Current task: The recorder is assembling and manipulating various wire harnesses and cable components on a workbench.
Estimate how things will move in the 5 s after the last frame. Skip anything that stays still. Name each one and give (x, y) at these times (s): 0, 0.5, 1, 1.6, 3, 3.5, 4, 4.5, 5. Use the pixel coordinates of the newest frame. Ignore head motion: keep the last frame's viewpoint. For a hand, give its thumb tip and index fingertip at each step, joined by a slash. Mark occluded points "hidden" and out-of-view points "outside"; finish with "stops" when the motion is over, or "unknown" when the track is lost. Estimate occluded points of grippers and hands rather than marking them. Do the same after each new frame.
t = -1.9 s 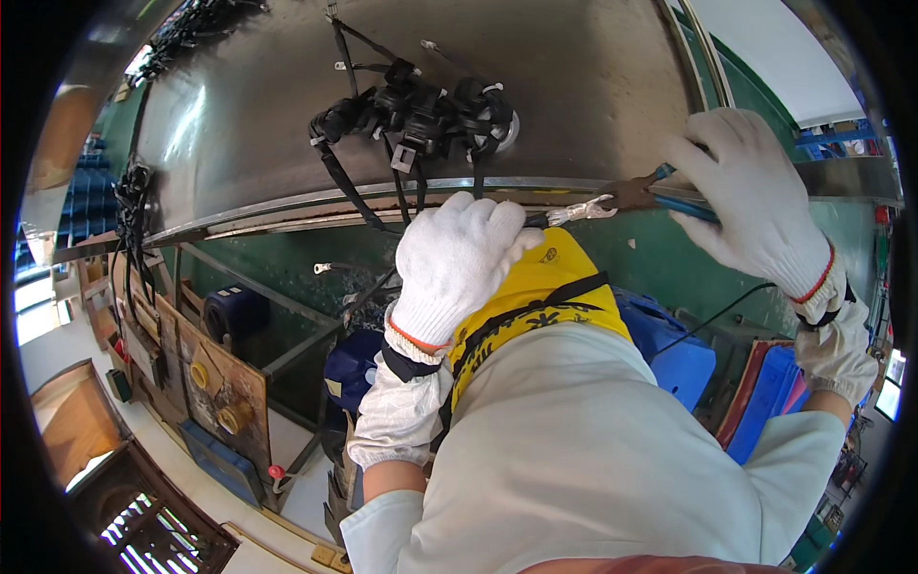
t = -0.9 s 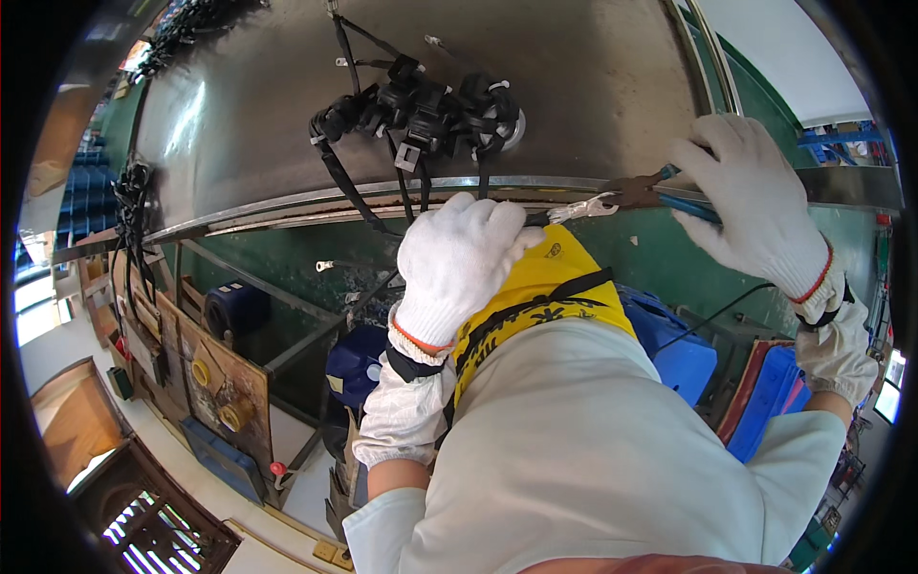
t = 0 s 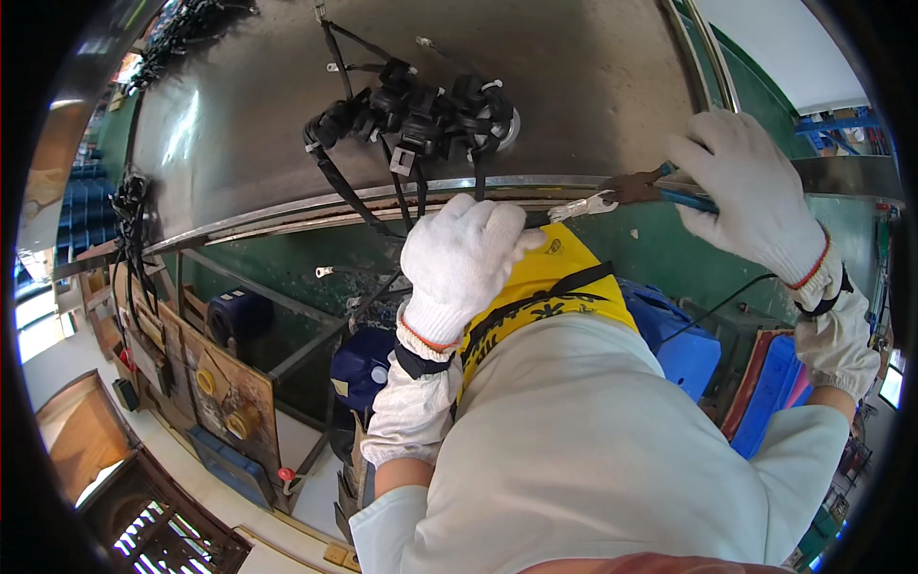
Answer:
teal-handled cutting pliers: (656, 185) (657, 179) (657, 185) (654, 183) (677, 130) (645, 164) (665, 105) (576, 133) (566, 131)
black relay cable harness: (333, 125) (336, 123) (338, 125) (337, 126) (337, 126) (340, 126) (337, 122) (294, 148) (289, 137)
left hand: (530, 239)/(507, 224) (528, 237)/(510, 222) (527, 234)/(507, 221) (524, 231)/(506, 217) (526, 213)/(496, 219) (520, 216)/(499, 207) (481, 200)/(464, 191) (287, 296)/(296, 276) (259, 310)/(271, 291)
right hand: (698, 204)/(685, 153) (703, 192)/(685, 143) (702, 197)/(690, 149) (697, 197)/(688, 153) (669, 172)/(664, 175) (678, 176)/(681, 137) (675, 133)/(683, 110) (575, 145)/(577, 126) (562, 143)/(568, 122)

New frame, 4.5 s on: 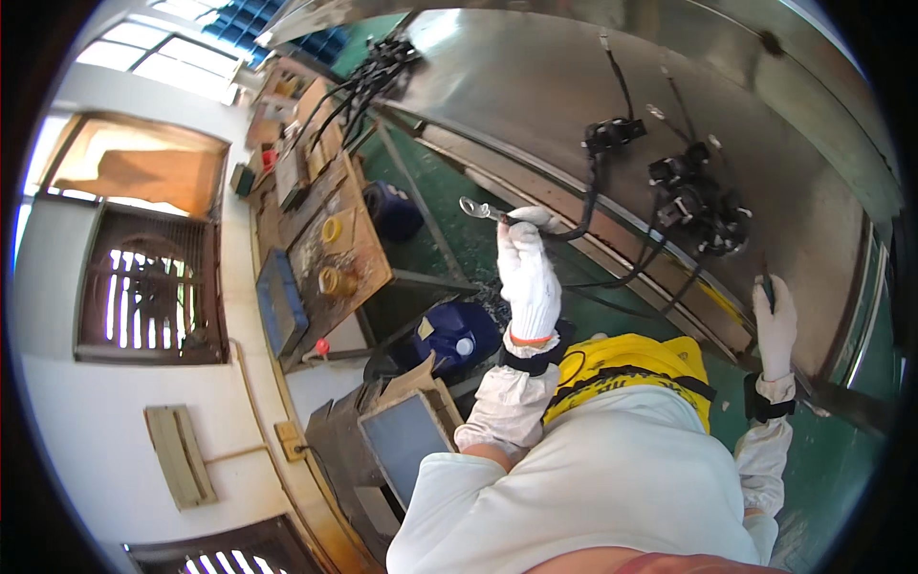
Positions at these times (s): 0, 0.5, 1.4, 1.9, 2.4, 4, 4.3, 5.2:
teal-handled cutting pliers: (766, 283) (759, 277) (743, 239) (665, 178) (562, 113) (565, 120) stops
black relay cable harness: (612, 136) (590, 122) (580, 110) (561, 112) (479, 83) (414, 71) (401, 77) (401, 78)
left hand: (524, 224)/(535, 218) (463, 216)/(484, 211) (534, 196)/(524, 190) (498, 185)/(491, 179) (426, 142)/(422, 138) (429, 76)/(412, 67) (412, 82)/(393, 71) (436, 96)/(436, 93)
right hand: (760, 291)/(769, 278) (752, 283)/(764, 271) (727, 243)/(735, 225) (643, 187)/(654, 168) (541, 126)/(556, 113) (566, 125)/(559, 111) stops

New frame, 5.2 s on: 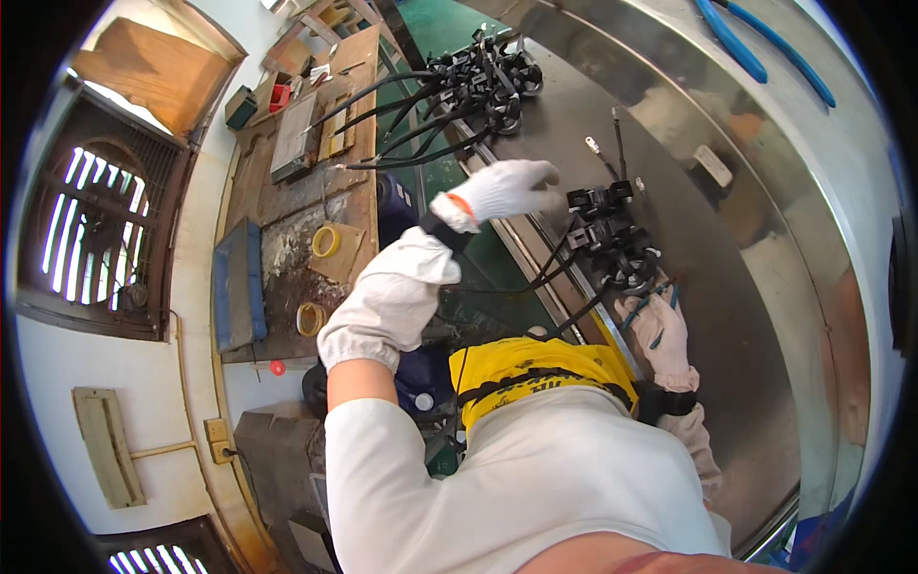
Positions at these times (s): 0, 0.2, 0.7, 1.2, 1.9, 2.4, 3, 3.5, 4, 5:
teal-handled cutting pliers: (656, 297) (654, 295) (654, 294) (654, 295) (611, 209) (615, 235) (622, 233) (623, 228) stops
black relay cable harness: (600, 201) (601, 200) (572, 181) (614, 203) (596, 194) (586, 155) (544, 103) (541, 100) stops
black relay cable harness: (600, 235) (600, 235) (600, 235) (600, 235) (600, 235) (600, 235) (600, 235) (600, 235) (601, 223) (518, 150)
left hand: (555, 198)/(547, 181) (586, 212)/(568, 196) (555, 181)/(543, 165) (595, 204)/(588, 182) (587, 196)/(587, 173) (567, 155)/(555, 144) (528, 159)/(529, 143) (515, 144)/(521, 135) (516, 241)/(508, 228) (441, 197)/(432, 205)
right hand: (654, 299)/(650, 276) (656, 297)/(650, 274) (658, 297)/(643, 287) (656, 300)/(649, 281) (613, 224)/(614, 189) (625, 256)/(622, 220) (631, 252)/(632, 218) stops

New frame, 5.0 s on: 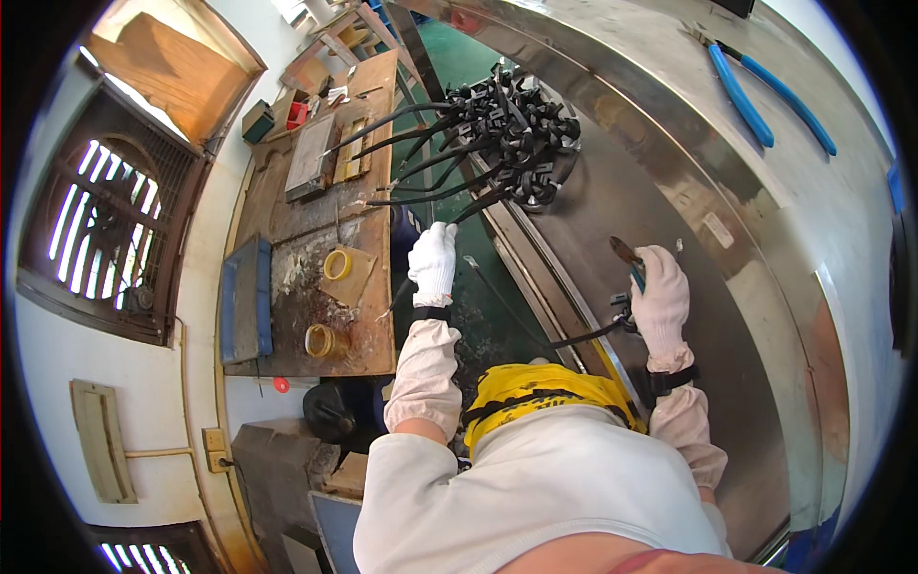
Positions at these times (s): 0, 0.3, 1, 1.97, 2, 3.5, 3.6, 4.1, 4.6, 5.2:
teal-handled cutting pliers: (634, 264) (629, 263) (637, 268) (705, 300) (705, 301) (694, 307) (693, 305) (703, 382) (696, 490) (611, 527)
black relay cable harness: (625, 313) (625, 313) (625, 313) (645, 315) (647, 317) (565, 167) (565, 167) hidden hidden hidden
left hand: (455, 228)/(445, 235) (470, 227)/(457, 212) (544, 202)/(545, 172) (618, 333)/(621, 278) (623, 334)/(628, 279) (618, 298)/(615, 284) (619, 308)/(617, 294) (612, 305)/(614, 295) (643, 393)/(656, 380) (652, 459)/(676, 456)
right hand: (635, 286)/(642, 254) (634, 284)/(640, 249) (638, 285)/(643, 257) (691, 303)/(690, 295) (692, 303)/(691, 295) (703, 309)/(699, 297) (701, 309)/(699, 297) (692, 392)/(691, 384) (666, 480)/(680, 471) (593, 503)/(608, 505)

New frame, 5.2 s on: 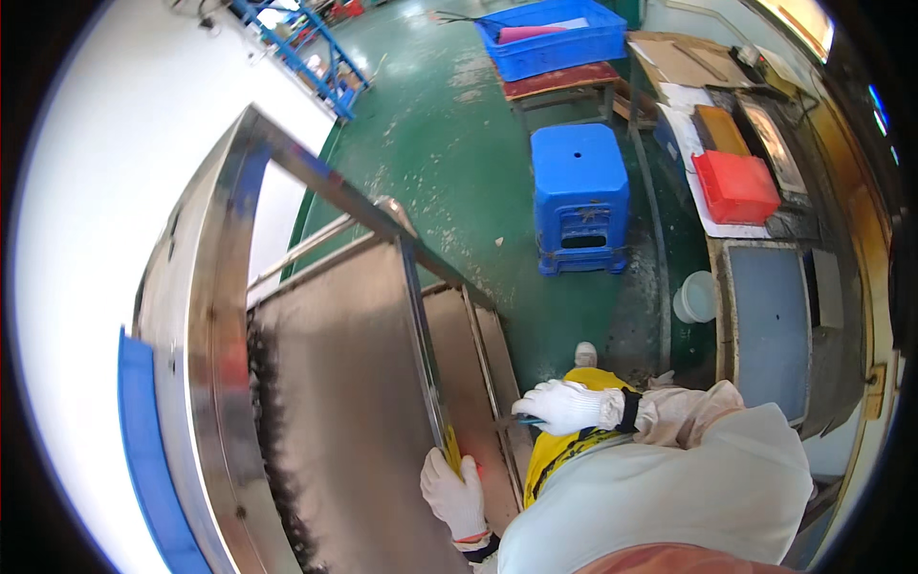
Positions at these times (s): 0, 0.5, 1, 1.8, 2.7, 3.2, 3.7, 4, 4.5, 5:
teal-handled cutting pliers: (519, 420) (584, 260) (628, 195) (639, 105) (691, 97) (702, 95) stops
left hand: (466, 459)/(439, 450) (557, 303)/(549, 289) (608, 240)/(602, 236) (609, 148)/(611, 161) (663, 103)/(660, 105) (646, 79)/(645, 79) (551, 66)/(546, 67) (559, 61)/(554, 63) (571, 61)/(567, 64) (570, 61)/(566, 66)
right hand: (537, 419)/(521, 412) (578, 292)/(577, 272) (628, 223)/(645, 213) (695, 212)/(706, 199) (739, 240)/(745, 235) (690, 166)/(691, 161) (649, 100)/(647, 95) (620, 42)/(617, 38) (575, 63)/(574, 59) (570, 72)/(568, 70)

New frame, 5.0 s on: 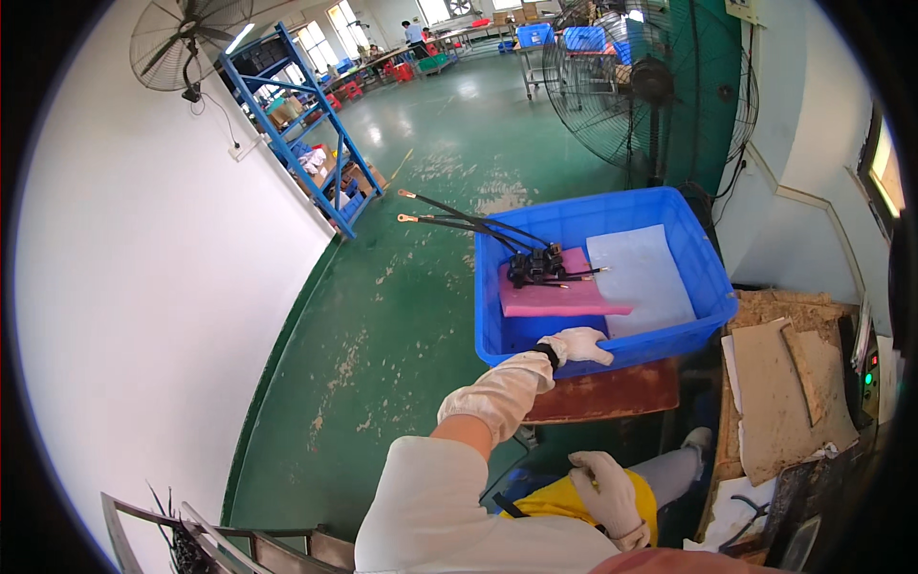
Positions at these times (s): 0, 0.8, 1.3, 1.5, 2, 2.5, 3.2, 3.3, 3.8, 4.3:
pink foam sheet: (555, 288) (555, 288) (555, 288) (555, 288) (555, 288) (555, 288) (566, 324) (568, 324) (572, 335) (572, 335)
left hand: (609, 362)/(603, 350) (599, 351)/(586, 344) (608, 342)/(593, 336) (605, 358)/(590, 351) (601, 366)/(587, 355) (581, 373)/(571, 360) (586, 368)/(583, 319) (592, 368)/(581, 330) (578, 373)/(578, 360) (569, 388)/(581, 375)
right hand: (576, 474)/(577, 459) (625, 479)/(625, 467) (599, 483)/(596, 473) (581, 488)/(581, 477) (599, 506)/(603, 492) (605, 517)/(605, 507) (622, 500)/(613, 491) (646, 496)/(633, 486) (649, 495)/(638, 485) (653, 496)/(642, 486)

